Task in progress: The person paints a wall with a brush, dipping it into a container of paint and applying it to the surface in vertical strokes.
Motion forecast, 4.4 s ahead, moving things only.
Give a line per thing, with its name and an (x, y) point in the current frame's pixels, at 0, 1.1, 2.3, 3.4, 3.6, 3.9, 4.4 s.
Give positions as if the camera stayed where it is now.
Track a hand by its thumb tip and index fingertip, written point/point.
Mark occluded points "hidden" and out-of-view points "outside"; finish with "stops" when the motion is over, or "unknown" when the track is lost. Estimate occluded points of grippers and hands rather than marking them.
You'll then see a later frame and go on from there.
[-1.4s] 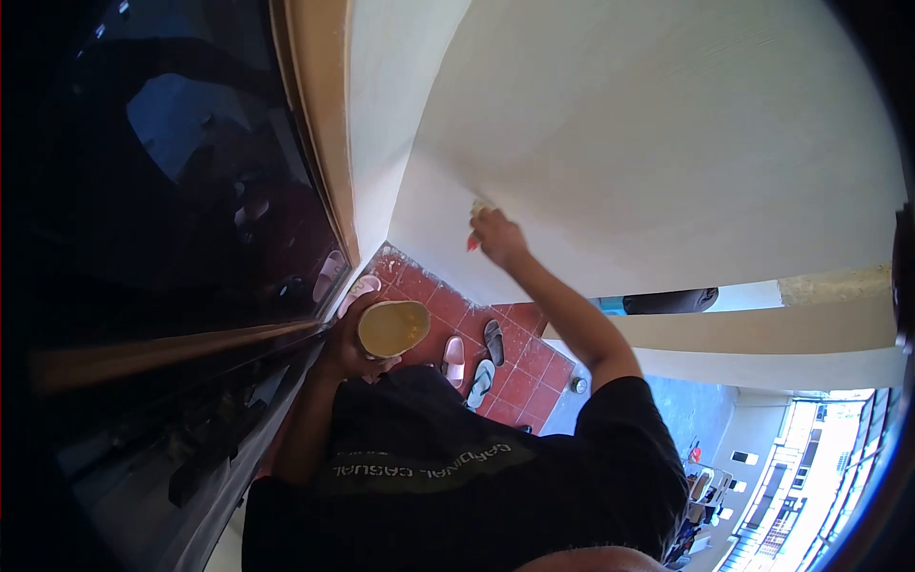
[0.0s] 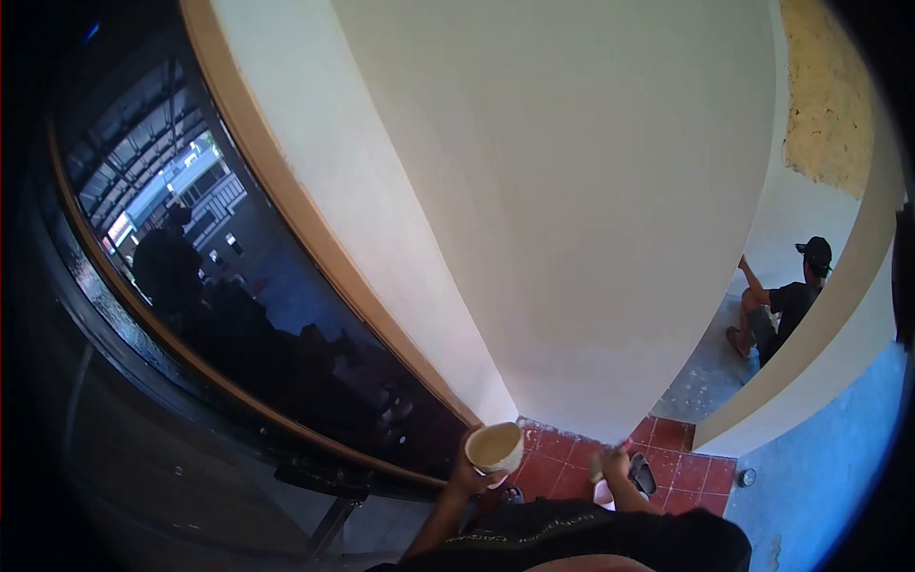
cream plastic paint container: (493, 450) (599, 467) (436, 472) (445, 444) (450, 446) (461, 451) (446, 467)
paintbrush with red-tipped handle: (609, 456) (654, 475) (541, 463) (538, 313) (552, 126) (521, 218) (526, 364)
left hand: (508, 474)/(482, 427) (598, 499)/(593, 437) (436, 501)/(429, 445) (454, 468)/(430, 422) (457, 470)/(440, 426) (464, 477)/(448, 430) (451, 487)/(434, 448)
right hand: (602, 450)/(608, 455) (663, 468)/(656, 464) (546, 460)/(543, 451) (546, 318)/(538, 313) (536, 150)/(536, 135) (515, 191)/(503, 187) (533, 367)/(525, 359)

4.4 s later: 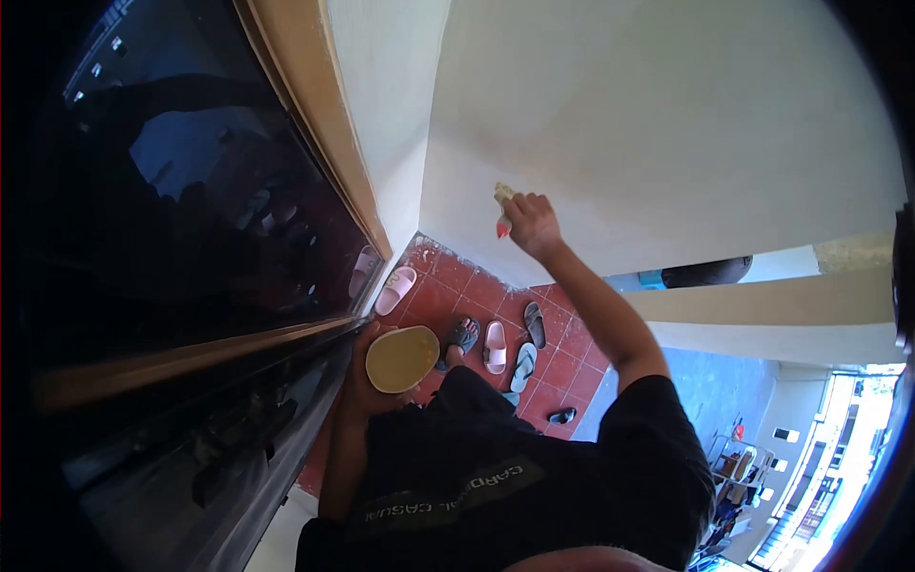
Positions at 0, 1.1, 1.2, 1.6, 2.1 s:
cream plastic paint container: (402, 359) (409, 353) (406, 358) (436, 376) (447, 401)
paintbrush with red-tipped handle: (505, 207) (506, 254) (509, 289) (513, 356) (533, 380)
left hand: (414, 391)/(380, 327) (420, 388)/(387, 326) (420, 396)/(386, 330) (434, 408)/(424, 340) (444, 434)/(450, 371)
right hand: (513, 213)/(507, 202) (508, 257)/(507, 249) (499, 288)/(507, 286) (514, 351)/(521, 350) (543, 382)/(544, 374)

